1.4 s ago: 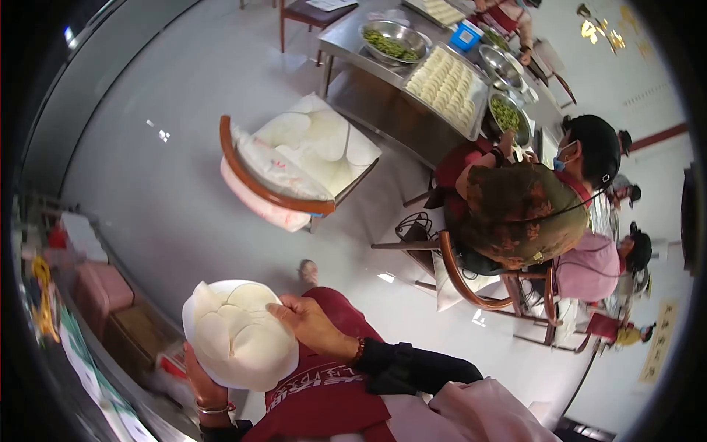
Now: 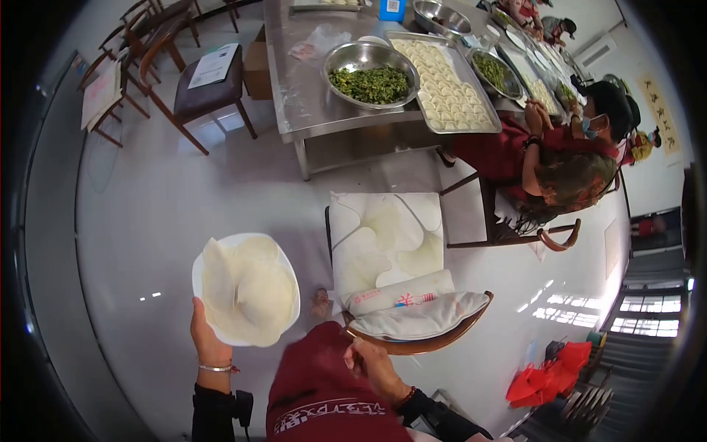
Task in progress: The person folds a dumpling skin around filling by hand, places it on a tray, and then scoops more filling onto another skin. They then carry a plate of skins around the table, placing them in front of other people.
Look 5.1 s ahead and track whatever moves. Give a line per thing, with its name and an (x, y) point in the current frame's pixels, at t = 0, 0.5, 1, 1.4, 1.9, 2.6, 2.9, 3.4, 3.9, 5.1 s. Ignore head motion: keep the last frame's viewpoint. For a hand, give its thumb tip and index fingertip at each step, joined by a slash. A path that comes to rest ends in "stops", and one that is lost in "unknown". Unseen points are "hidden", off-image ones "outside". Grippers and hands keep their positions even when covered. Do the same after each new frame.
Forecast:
white plate of dumpling skins: (246, 290) (270, 139) (292, 111) (299, 104) (297, 105) (301, 107) (299, 110) (290, 114) (277, 113) (282, 108)
left hand: (193, 297)/(212, 282) (232, 132)/(246, 134) (267, 102)/(275, 107) (273, 97)/(274, 106) (275, 109)/(276, 112) (278, 113)/(280, 116) (278, 115)/(280, 118) (275, 117)/(276, 120) (274, 114)/(274, 117) (282, 108)/(282, 114)
right hand: (359, 340)/(348, 359) (368, 286)/(350, 295) (350, 273)/(331, 278) (376, 310)/(356, 313) (413, 386)/(397, 387) (336, 293)/(321, 302) (364, 252)/(352, 260) (443, 167)/(438, 175) (454, 198)/(450, 204) (453, 222)/(450, 224)

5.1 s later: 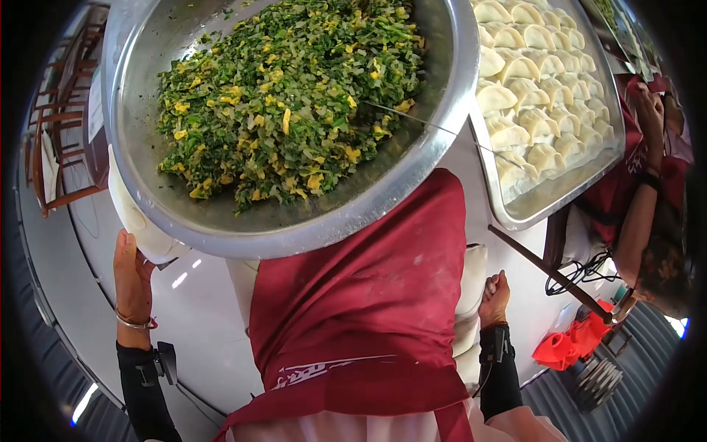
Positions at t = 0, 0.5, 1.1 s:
white plate of dumpling skins: (135, 219) (142, 209) (151, 199)
left hand: (130, 235)/(144, 223) (125, 241)/(134, 232) (281, 302)/(270, 289)
right hand: (503, 270)/(497, 282) (499, 267)/(491, 281) (474, 251)/(466, 265)

